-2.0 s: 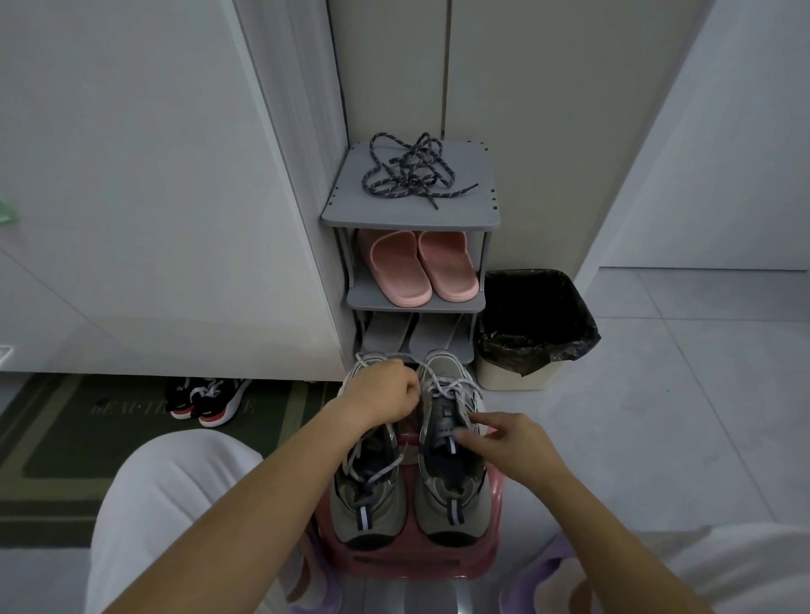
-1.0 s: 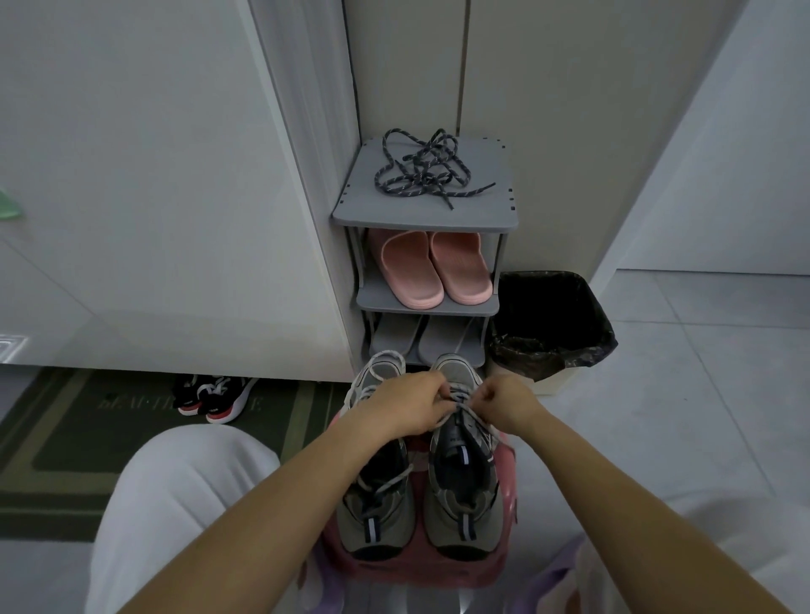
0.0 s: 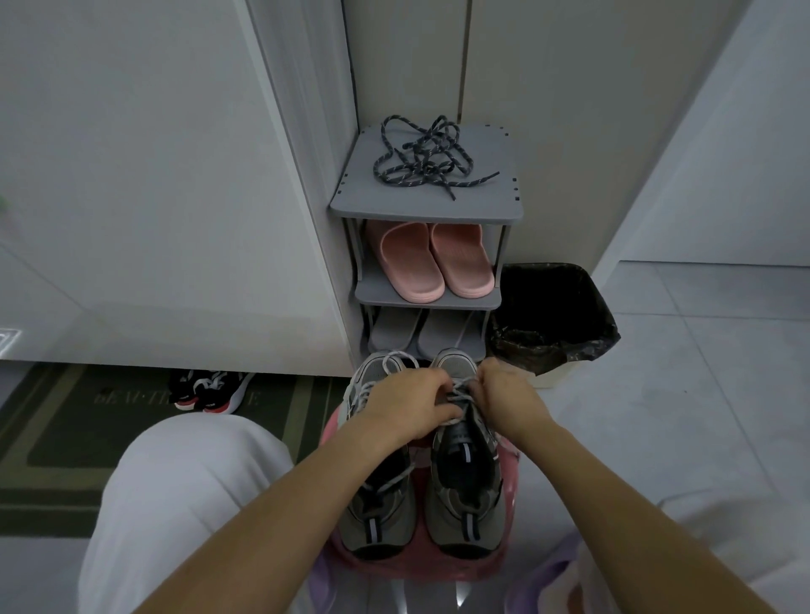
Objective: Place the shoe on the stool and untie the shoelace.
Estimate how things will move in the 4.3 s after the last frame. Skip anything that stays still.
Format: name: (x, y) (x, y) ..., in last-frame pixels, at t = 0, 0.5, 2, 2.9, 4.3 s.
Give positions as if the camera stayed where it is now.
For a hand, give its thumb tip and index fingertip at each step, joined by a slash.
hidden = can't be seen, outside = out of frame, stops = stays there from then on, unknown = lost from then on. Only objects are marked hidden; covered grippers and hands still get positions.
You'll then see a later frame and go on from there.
light gray shoelace: (461, 396) (469, 393) stops
left hand: (463, 404)/(452, 380) (470, 425)/(451, 386) (465, 408)/(445, 379) stops
right hand: (467, 380)/(484, 381) (481, 382)/(490, 392) (485, 379)/(489, 392) (507, 368)/(505, 377) (477, 387)/(488, 399)

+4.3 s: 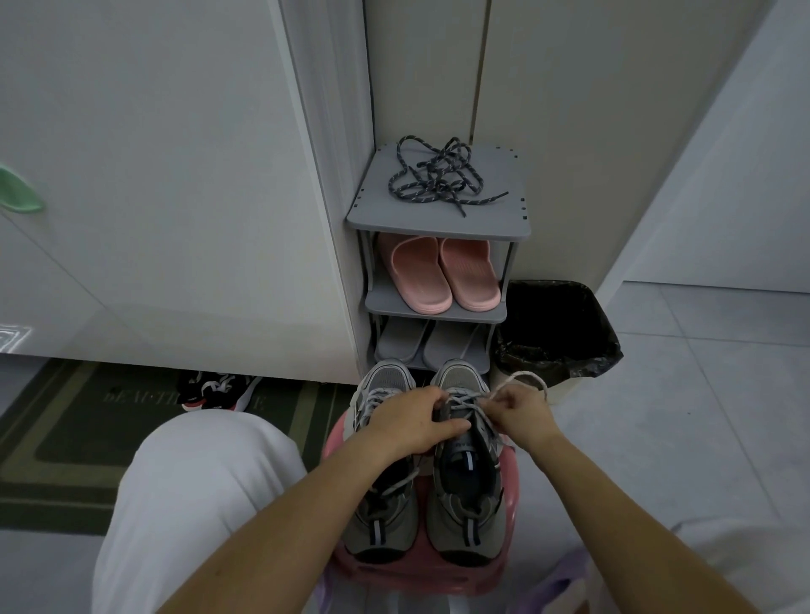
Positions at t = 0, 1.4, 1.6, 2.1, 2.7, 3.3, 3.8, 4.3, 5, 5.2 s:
light gray shoelace: (478, 399) (476, 400) (471, 403) (471, 399) (466, 398) (466, 395) (465, 390) (462, 392) (466, 392) (457, 392)
left hand: (469, 419)/(447, 390) (464, 413)/(448, 393) (445, 397)/(445, 396) (442, 380)/(445, 386) (441, 375)/(433, 380) (440, 375)/(434, 384) (446, 392)/(435, 402) (445, 369)/(440, 361) (441, 395)/(441, 396) (407, 362)/(414, 363)
right hand: (481, 398)/(492, 409) (501, 378)/(498, 394) (491, 390)/(510, 405) (476, 446)/(486, 442) (476, 443)/(482, 442) (481, 442)/(485, 435) (481, 444)/(490, 442) stops

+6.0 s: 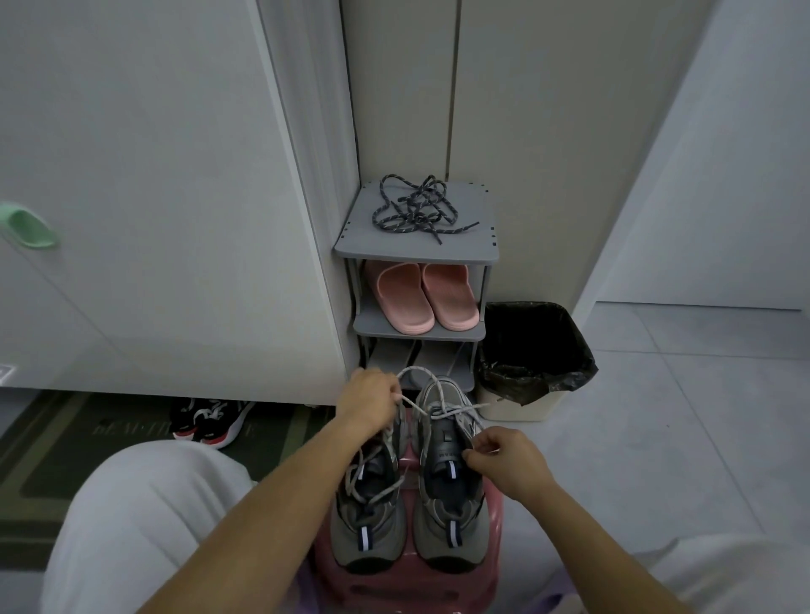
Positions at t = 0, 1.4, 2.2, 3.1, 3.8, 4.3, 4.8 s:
light gray shoelace: (437, 403) (444, 397) (443, 398) (449, 405) (445, 402) (452, 400) (454, 398)
left hand: (397, 388)/(397, 392) (418, 410)/(430, 391) (407, 404)/(420, 409) (435, 399)/(416, 415) (461, 435)/(438, 400) (463, 436)/(439, 393) (464, 437)/(436, 393)
right hand: (464, 452)/(470, 449) (462, 452)/(468, 448) (462, 452)/(468, 447) (464, 409)/(464, 420) (455, 386)/(456, 390) (472, 383)/(477, 394) (469, 402)/(477, 411)

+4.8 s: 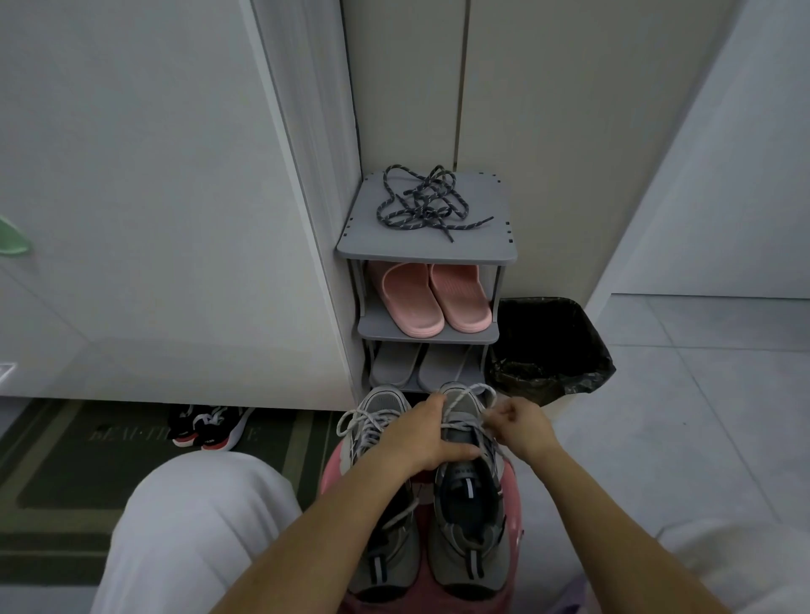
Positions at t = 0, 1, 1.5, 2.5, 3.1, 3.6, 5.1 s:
light gray shoelace: (468, 408) (466, 406) (471, 404) (479, 392) (476, 394) (472, 397) (461, 418)
left hand: (482, 453)/(449, 402) (501, 467)/(478, 434) (500, 475)/(483, 439) (495, 469)/(480, 436) (495, 465)/(480, 436) (493, 466)/(481, 437) (453, 415)/(449, 401)
right hand: (484, 411)/(493, 422) (478, 419)/(499, 431) (486, 412)/(497, 423) (486, 390)/(493, 403) (482, 364)/(495, 379) (486, 378)/(493, 391) (478, 422)/(479, 426)

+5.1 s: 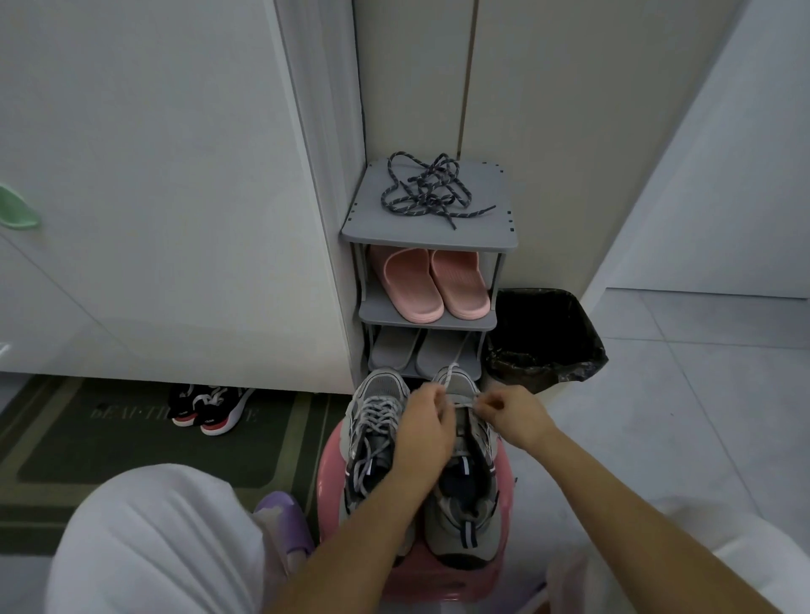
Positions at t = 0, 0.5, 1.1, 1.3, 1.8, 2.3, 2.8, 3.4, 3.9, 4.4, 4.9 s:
light gray shoelace: (458, 400) (452, 393) (441, 396) (451, 402) (417, 362) (458, 386) (431, 360) (448, 383) (458, 403) (445, 384) (455, 390)
left hand: (451, 396)/(447, 383) (441, 382)/(436, 388) (432, 370)/(429, 374) (437, 399)/(436, 398) (382, 314)/(388, 318) (452, 394)/(441, 397) (419, 349)/(425, 361) (441, 387)/(436, 391) (437, 391)/(432, 414) (440, 385)/(430, 399) (458, 394)/(443, 398)
right hand: (474, 405)/(475, 408) (435, 443)/(458, 415) (442, 449)/(453, 419) (443, 448)/(456, 416) (443, 448)/(453, 418) (443, 445)/(475, 411) (449, 443)/(478, 410) stops

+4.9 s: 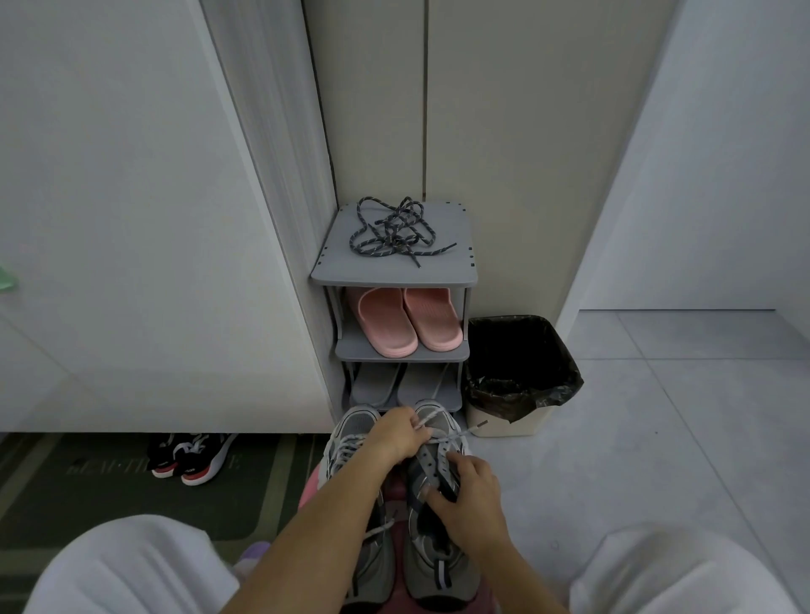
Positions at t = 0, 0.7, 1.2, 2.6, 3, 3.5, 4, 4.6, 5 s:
light gray shoelace: (429, 423) (403, 359) (397, 367) (401, 401) (391, 325) (376, 313) (417, 248) (452, 281) (477, 284)
left hand: (433, 426)/(417, 432) (411, 354)/(405, 361) (399, 354)/(398, 362) (407, 406)/(404, 392) (408, 329)/(412, 325) (374, 328)/(370, 314) (423, 243)/(423, 248) (449, 298)/(456, 295) (442, 294)/(431, 278)
right hand: (425, 480)/(451, 441) (426, 478)/(452, 442) (427, 478)/(451, 442) (423, 481)/(448, 446) (376, 401)/(388, 378) (403, 329)/(408, 330) (401, 360)/(412, 353) (424, 260)/(433, 269) (487, 267)/(492, 266)

